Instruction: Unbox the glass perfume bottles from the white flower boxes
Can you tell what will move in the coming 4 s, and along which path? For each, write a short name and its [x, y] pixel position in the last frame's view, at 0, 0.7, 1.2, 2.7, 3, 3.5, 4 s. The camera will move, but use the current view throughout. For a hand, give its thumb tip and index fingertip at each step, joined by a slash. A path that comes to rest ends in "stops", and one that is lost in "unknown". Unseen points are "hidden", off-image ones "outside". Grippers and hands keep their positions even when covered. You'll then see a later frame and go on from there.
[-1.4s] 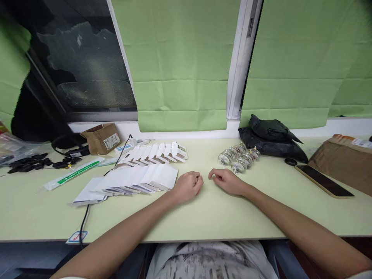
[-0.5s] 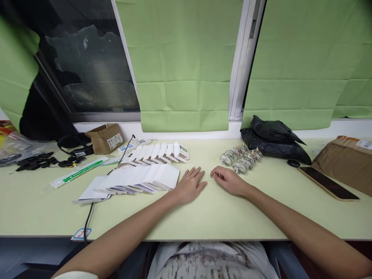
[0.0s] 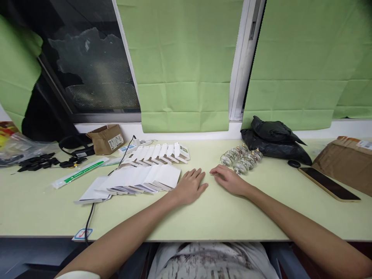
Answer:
white flower box: [182, 153] [182, 153] [185, 154] [207, 161] stops
left hand: [207, 184]/[206, 174] [194, 170]/[193, 168] [190, 169]/[190, 169] [201, 167]/[194, 160] [201, 166]/[196, 159] stops
right hand: [217, 177]/[210, 174] [213, 182]/[206, 171] [213, 181]/[207, 172] [215, 171]/[215, 157] [216, 168]/[211, 162] [215, 171]/[214, 168] [215, 169]/[213, 168]

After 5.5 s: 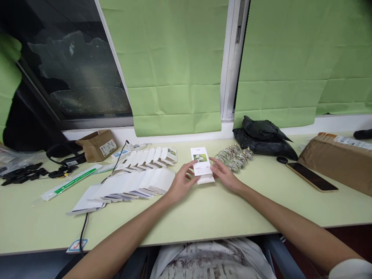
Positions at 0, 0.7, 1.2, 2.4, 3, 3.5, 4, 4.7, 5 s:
right hand: [212, 167]/[208, 158] [210, 176]/[208, 157] [212, 176]/[208, 158] [209, 172]/[208, 157] [209, 173]/[207, 158] [208, 176]/[207, 159] [207, 177]/[203, 164] [208, 174]/[206, 159] [210, 170]/[213, 154]

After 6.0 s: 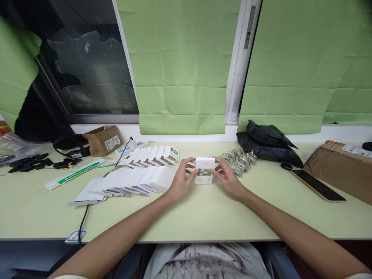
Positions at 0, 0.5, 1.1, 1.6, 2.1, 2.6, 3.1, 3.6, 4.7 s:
left hand: [197, 170]/[196, 160] [196, 170]/[194, 165] [195, 170]/[195, 160] [195, 170]/[197, 161] [189, 163]/[192, 166] [190, 163]/[190, 169] [194, 166]/[195, 168] stops
right hand: [214, 171]/[211, 159] [215, 169]/[211, 164] [213, 174]/[210, 158] [213, 173]/[209, 160] [216, 167]/[210, 167] [217, 166]/[210, 165] [217, 165]/[213, 167] [215, 169]/[214, 168] [214, 169]/[210, 166]

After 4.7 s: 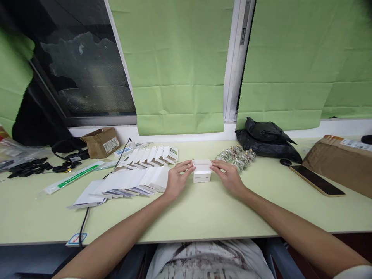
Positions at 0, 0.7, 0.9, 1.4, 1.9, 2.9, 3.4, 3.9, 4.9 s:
white flower box: [202, 171] [201, 169] [201, 168] [201, 169] [201, 168] [204, 166] [204, 164] [203, 163] [212, 151]
left hand: [194, 168]/[195, 165] [193, 166]/[192, 160] [191, 164]/[191, 158] [193, 167]/[191, 157] [199, 174]/[194, 165] [197, 174]/[194, 165] [198, 174]/[198, 166] [199, 170]/[194, 161] [208, 152]/[206, 150]
right hand: [213, 167]/[209, 165] [213, 166]/[211, 161] [218, 161]/[215, 158] [221, 160]/[220, 155] [214, 168]/[213, 159] [211, 170]/[211, 165] [212, 167]/[210, 161] [212, 169]/[209, 163] [211, 170]/[208, 170]

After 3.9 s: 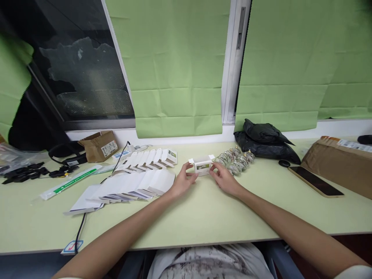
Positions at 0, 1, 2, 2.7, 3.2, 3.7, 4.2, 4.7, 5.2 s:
white flower box: [202, 166] [211, 153] stops
white flower box: [169, 157] [169, 157] [186, 158] [200, 170] [200, 167] [196, 168] [196, 169] [198, 168] [199, 170]
left hand: [199, 173]/[193, 163] [207, 154]/[205, 151] [193, 162]/[187, 160] [195, 177]/[189, 165] [194, 170]/[183, 161] [195, 169]/[188, 169] [195, 170]/[197, 169] [193, 168]/[195, 164] [193, 171]/[194, 165]
right hand: [211, 171]/[208, 165] [210, 172]/[207, 172] [210, 174]/[207, 173] [209, 175]/[207, 172] [209, 173]/[207, 168] [208, 179]/[204, 170] [207, 177]/[204, 174] [208, 173]/[207, 170] [209, 172]/[205, 163]

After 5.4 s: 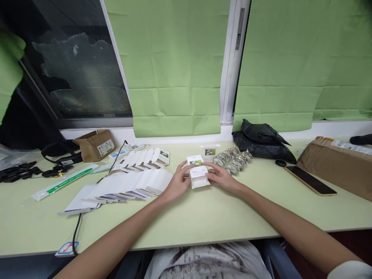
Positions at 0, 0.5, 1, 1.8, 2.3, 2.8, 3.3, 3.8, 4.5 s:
left hand: [192, 178]/[196, 165] [198, 181]/[198, 166] [196, 179]/[199, 167] [189, 168]/[193, 160] [198, 180]/[196, 162] [195, 173]/[196, 164] [192, 169]/[187, 160] [195, 174]/[190, 159] [193, 172]/[189, 165]
right hand: [207, 175]/[202, 164] [206, 176]/[204, 166] [209, 178]/[204, 168] [208, 173]/[204, 160] [207, 176]/[205, 161] [208, 173]/[204, 162] [206, 176]/[203, 165] [207, 174]/[207, 161] [208, 172]/[209, 160]

